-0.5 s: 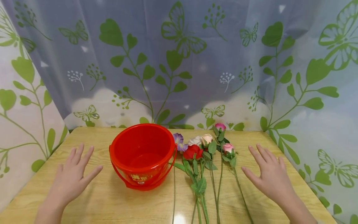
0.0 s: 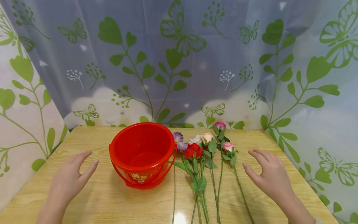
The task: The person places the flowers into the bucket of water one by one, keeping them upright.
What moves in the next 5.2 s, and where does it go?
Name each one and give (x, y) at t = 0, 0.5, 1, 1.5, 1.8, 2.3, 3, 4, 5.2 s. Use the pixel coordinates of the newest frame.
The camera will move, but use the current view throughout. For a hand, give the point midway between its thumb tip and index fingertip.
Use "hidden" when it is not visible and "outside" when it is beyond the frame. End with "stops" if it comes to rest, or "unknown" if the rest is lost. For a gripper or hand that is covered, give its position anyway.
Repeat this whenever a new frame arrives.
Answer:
light pink rose: (235, 173) (235, 173) (235, 173) (235, 173) (235, 173) (235, 173) (235, 173) (240, 169) (243, 155)
left hand: (101, 154) (103, 154) (113, 146) (122, 146) stops
right hand: (242, 156) (240, 158) (237, 162) (234, 168) (234, 173) (232, 177) (232, 179) (236, 172) (239, 155)

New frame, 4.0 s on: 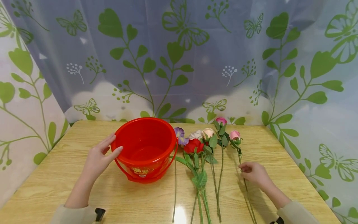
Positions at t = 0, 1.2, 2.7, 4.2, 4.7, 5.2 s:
light pink rose: (241, 164) (245, 151) (235, 130) (211, 110) (207, 90) (187, 84)
right hand: (237, 168) (240, 151) (229, 133) (208, 112) (204, 94) (185, 88)

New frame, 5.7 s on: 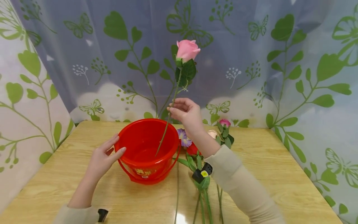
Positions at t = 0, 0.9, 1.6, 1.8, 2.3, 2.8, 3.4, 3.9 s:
light pink rose: (173, 103) (155, 122) (151, 125) (151, 126) (149, 127) (149, 127) (146, 129) (146, 129)
right hand: (172, 106) (155, 127) (152, 133) (152, 134) (151, 136) (151, 135) (153, 133) (164, 135)

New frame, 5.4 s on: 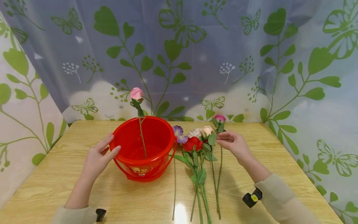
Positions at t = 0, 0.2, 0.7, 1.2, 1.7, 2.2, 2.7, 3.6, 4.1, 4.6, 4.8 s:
magenta rose: (222, 158) (222, 158) (222, 158) (222, 158) (222, 158) (222, 158) (221, 156) (224, 157) (230, 160) (236, 157) (238, 154)
right hand: (215, 137) (219, 137) (225, 139) (222, 143) (220, 147) (219, 148) (219, 149) (221, 147) (226, 148) (231, 143) (233, 141)

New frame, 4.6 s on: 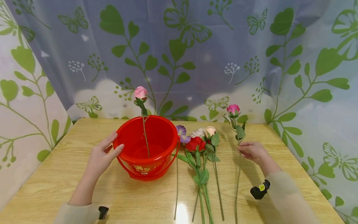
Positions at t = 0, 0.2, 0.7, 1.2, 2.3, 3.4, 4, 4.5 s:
magenta rose: (240, 158) (243, 156) (244, 150) (243, 137) (239, 109) (194, 102) (174, 109) (168, 110)
right hand: (235, 144) (237, 142) (240, 138) (240, 129) (238, 104) (191, 105) (173, 111) (167, 112)

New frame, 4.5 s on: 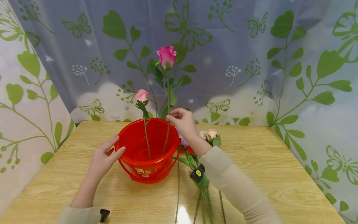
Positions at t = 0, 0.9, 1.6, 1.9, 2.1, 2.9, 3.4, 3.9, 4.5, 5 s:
right hand: (168, 115) (172, 115) (173, 119) (176, 123) (180, 128) (199, 143) (205, 150) (211, 157) (214, 165) (217, 169)

